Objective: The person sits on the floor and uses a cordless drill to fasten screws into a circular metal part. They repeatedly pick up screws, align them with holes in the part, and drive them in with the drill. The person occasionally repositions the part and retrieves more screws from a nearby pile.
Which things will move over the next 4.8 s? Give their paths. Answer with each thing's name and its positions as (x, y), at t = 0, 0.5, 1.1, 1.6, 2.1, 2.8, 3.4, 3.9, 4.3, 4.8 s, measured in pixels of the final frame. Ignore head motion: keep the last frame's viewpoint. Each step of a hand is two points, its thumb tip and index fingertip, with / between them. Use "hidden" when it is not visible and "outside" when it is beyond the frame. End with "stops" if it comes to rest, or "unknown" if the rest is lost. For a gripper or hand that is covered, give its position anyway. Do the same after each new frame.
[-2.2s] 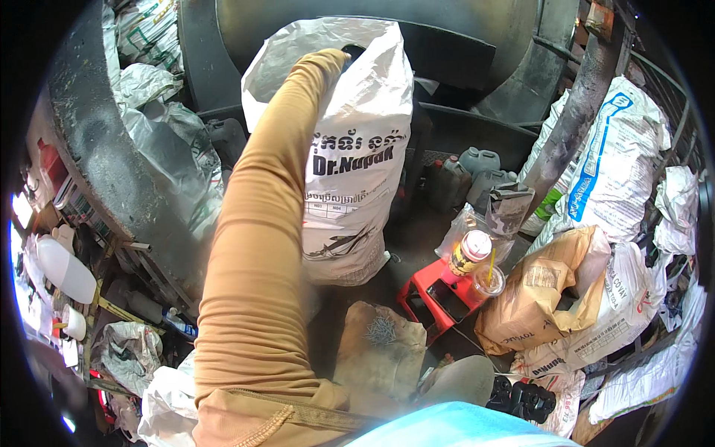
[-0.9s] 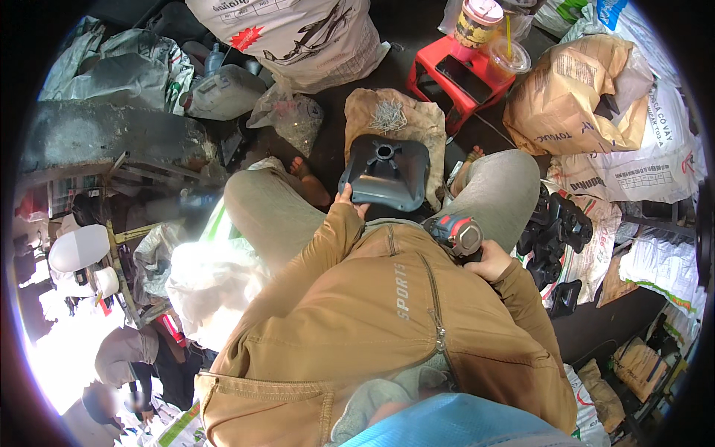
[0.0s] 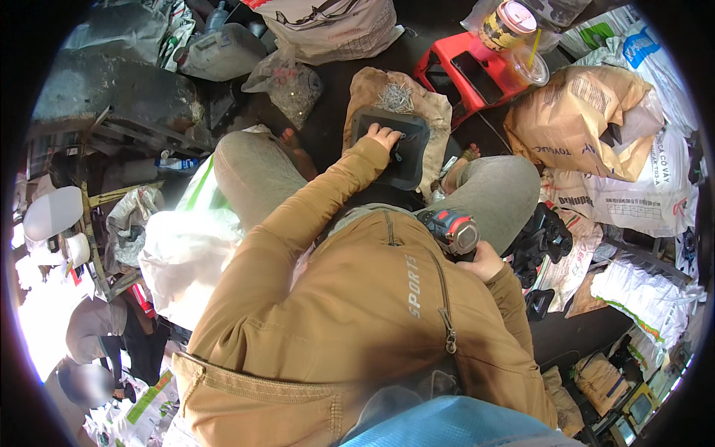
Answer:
round dark flange with holes: hidden hidden hidden hidden (186, 243) (404, 169) (389, 147) stops
blue and red cordless drill: (450, 230) (449, 226) (438, 210) (449, 224) stops
left hand: (387, 159)/(400, 133) (310, 196)/(301, 160) (247, 206)/(243, 205) (248, 218)/(243, 212) (186, 248)/(174, 232) (370, 160)/(377, 148) (375, 142)/(373, 140) (378, 142)/(374, 134) (379, 142)/(377, 133) (376, 143)/(371, 132)
right hand: (454, 266)/(449, 246) (460, 254)/(452, 228) (446, 220)/(439, 202) (440, 209)/(437, 195) (485, 206)/(476, 190) (426, 159)/(416, 145) (412, 149)/(410, 145) (408, 148)/(408, 144) (408, 147)/(407, 142) (425, 137)/(429, 133)

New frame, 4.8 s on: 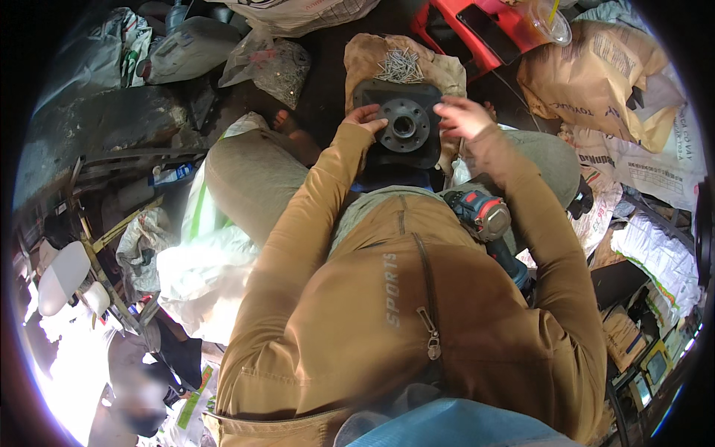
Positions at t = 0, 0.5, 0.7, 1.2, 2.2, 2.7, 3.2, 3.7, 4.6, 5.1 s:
blue and red cordless drill: (480, 213) (482, 218) (484, 221) (480, 222) (558, 221) (576, 232) (555, 248) (556, 246) (477, 113) (469, 107)
small silver screw: hidden hidden hidden hidden hidden (428, 110) (441, 146) (442, 161) hidden hidden
left hand: (384, 119)/(375, 106) (387, 111)/(381, 99) (389, 111)/(385, 98) (389, 110)/(386, 98) (393, 61)/(392, 57) (422, 112)/(431, 105) (428, 152)/(434, 144) (427, 164)/(436, 158) (416, 146)/(408, 93) (419, 149)/(410, 95)
right hand: (440, 109)/(442, 102) (493, 262)/(504, 238) (492, 259)/(505, 240) (486, 258)/(496, 235) (524, 268)/(531, 241) (543, 257)/(547, 243) (535, 281)/(533, 255) (543, 277)/(539, 251) (501, 155)/(498, 145) (502, 144)/(486, 123)

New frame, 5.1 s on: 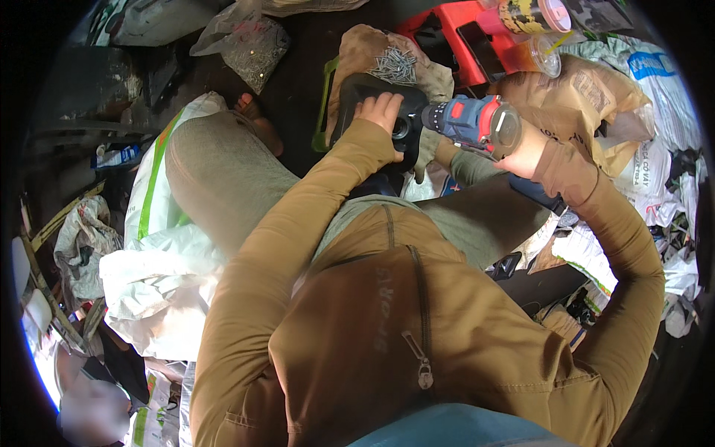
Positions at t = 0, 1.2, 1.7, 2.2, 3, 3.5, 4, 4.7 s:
blue and red cordless drill: (476, 123) (526, 187) (504, 236) (499, 222) (492, 223) (491, 222) (487, 223) (464, 237)
left hand: (398, 152)/(401, 97) (397, 150)/(394, 90) (388, 147)/(393, 92) (386, 149)/(394, 92) (381, 155)/(376, 93) (382, 157)/(377, 94) (379, 158)/(377, 94) (375, 128)/(372, 99)
right hand: (492, 160)/(478, 138) (513, 234)/(507, 195) (490, 272)/(489, 256) (493, 258)/(490, 244) (494, 258)/(487, 245) (493, 260)/(485, 244) (484, 255)/(480, 232) (372, 148)/(390, 96)

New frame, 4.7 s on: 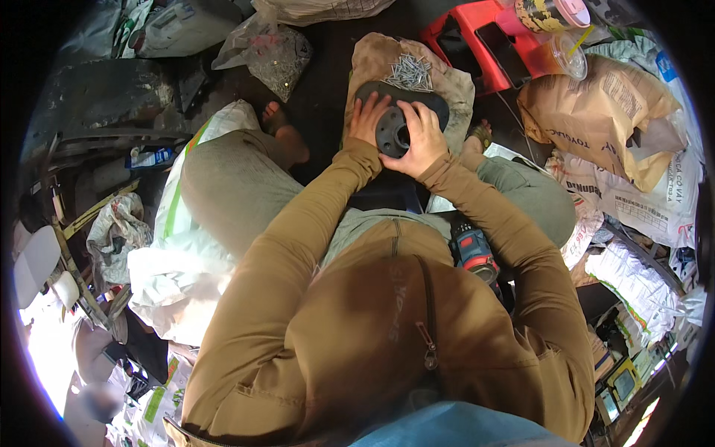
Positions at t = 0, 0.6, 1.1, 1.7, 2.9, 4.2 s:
blue and red cordless drill: (474, 250) (474, 250) (470, 244) (556, 287) (557, 273) (556, 281)
left hand: (395, 133)/(392, 104) (397, 141)/(394, 99) (385, 69)/(383, 62) (399, 55)/(396, 46) (420, 68)/(421, 55) (446, 156)/(467, 115)
right hand: (389, 154)/(403, 101) (416, 144)/(434, 95) (475, 278)/(488, 252) (517, 318)/(521, 277) (511, 291)/(523, 248) (514, 304)/(518, 261)

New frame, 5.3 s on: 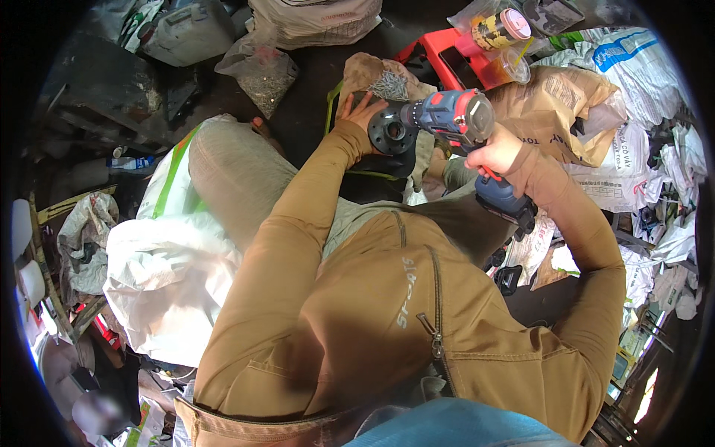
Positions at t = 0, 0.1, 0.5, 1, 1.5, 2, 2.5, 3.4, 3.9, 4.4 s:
blue and red cordless drill: (454, 116) (449, 111) (443, 108) (445, 114) (439, 112) (428, 133) (512, 130) (548, 210) (528, 184) (525, 181)
small silver screw: hidden hidden hidden hidden hidden hidden hidden hidden (418, 121) (422, 137)
left hand: (383, 150)/(386, 106) (384, 148)/(387, 109) (388, 145)/(390, 112) (389, 147)/(391, 115) (387, 148)/(391, 113) (378, 159)/(393, 121) (376, 153)/(380, 117) (372, 86)/(368, 80) (406, 113)/(411, 112) (413, 140)/(427, 131)
right hand: (467, 160)/(464, 152) (463, 155)/(461, 151) (462, 142)/(456, 138) (464, 143)/(442, 129) (460, 142)/(447, 132) (450, 169)/(446, 139) (508, 178)/(507, 148) (527, 244)/(522, 220) (509, 235)/(506, 208) (510, 233)/(506, 214)

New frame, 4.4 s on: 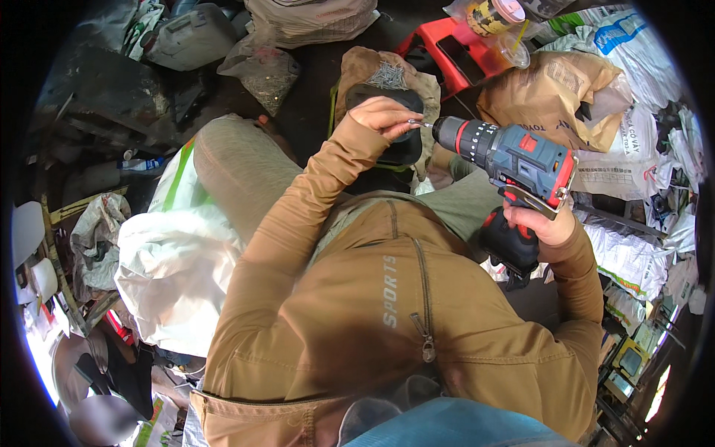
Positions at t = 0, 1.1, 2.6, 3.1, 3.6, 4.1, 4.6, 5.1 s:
blue and red cordless drill: (523, 160) (465, 128) (468, 130) (544, 203) (538, 187) (526, 157) (524, 161) (470, 135)
small silver screw: hidden hidden hidden hidden (397, 71) (418, 110) (423, 120) hidden
left hand: (409, 126)/(421, 116) (397, 146)/(389, 101) (390, 132)/(389, 103) (370, 85)/(372, 72) (392, 73)/(392, 71) (407, 110)/(412, 108) (411, 117)/(418, 117) (371, 145)/(367, 95)
right hand: (510, 214)/(505, 195) (480, 164)/(473, 152) (488, 164)/(474, 138) (522, 240)/(520, 229) (517, 229)/(515, 213) (517, 213)/(508, 197) (517, 218)/(508, 199) (485, 178)/(473, 161)

